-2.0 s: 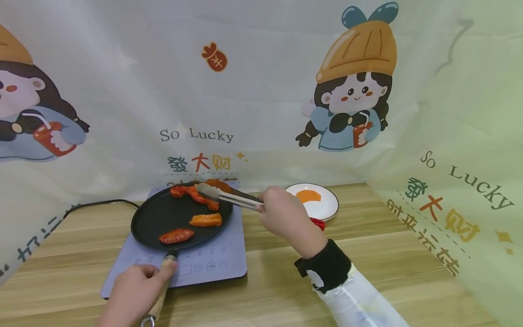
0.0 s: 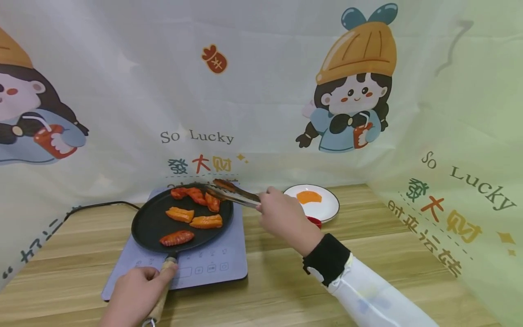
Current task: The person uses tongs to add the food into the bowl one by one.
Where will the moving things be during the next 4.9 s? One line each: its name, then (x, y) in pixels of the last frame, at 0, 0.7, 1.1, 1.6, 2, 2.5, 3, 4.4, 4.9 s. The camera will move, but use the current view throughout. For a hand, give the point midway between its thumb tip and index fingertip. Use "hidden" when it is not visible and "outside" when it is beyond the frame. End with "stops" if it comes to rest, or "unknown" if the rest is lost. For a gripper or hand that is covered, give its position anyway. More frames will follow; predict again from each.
metal tongs with red handles: (250, 201) (295, 199) (319, 195) (342, 197) (348, 204) (348, 206) (350, 208) (349, 205) (346, 209)
right hand: (254, 206) (291, 202) (312, 197) (333, 200) (340, 206) (341, 209) (345, 211) (342, 206) (341, 213)

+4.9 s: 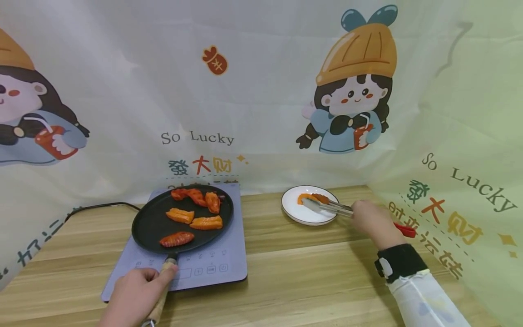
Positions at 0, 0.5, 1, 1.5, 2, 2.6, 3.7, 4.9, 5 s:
metal tongs with red handles: (346, 211) (344, 213) (345, 211) (331, 198) (281, 193) (218, 199) (190, 228) (207, 213) (209, 211)
orange crescent-shaped food slice: (306, 198) (307, 200) (306, 199) (284, 180) (229, 178) (166, 192) (150, 227) (154, 225) (154, 225)
right hand: (341, 214) (340, 216) (343, 215) (325, 203) (279, 197) (229, 207) (199, 231) unknown

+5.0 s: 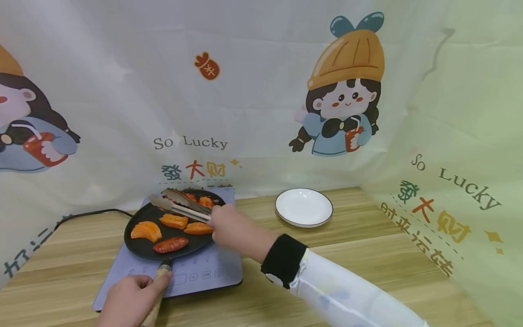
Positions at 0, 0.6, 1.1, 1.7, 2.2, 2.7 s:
metal tongs with red handles: (203, 215) (269, 212) (323, 223) (337, 239) (334, 245) (331, 248)
right hand: (211, 222) (266, 217) (314, 229) (326, 245) (323, 250) (318, 256)

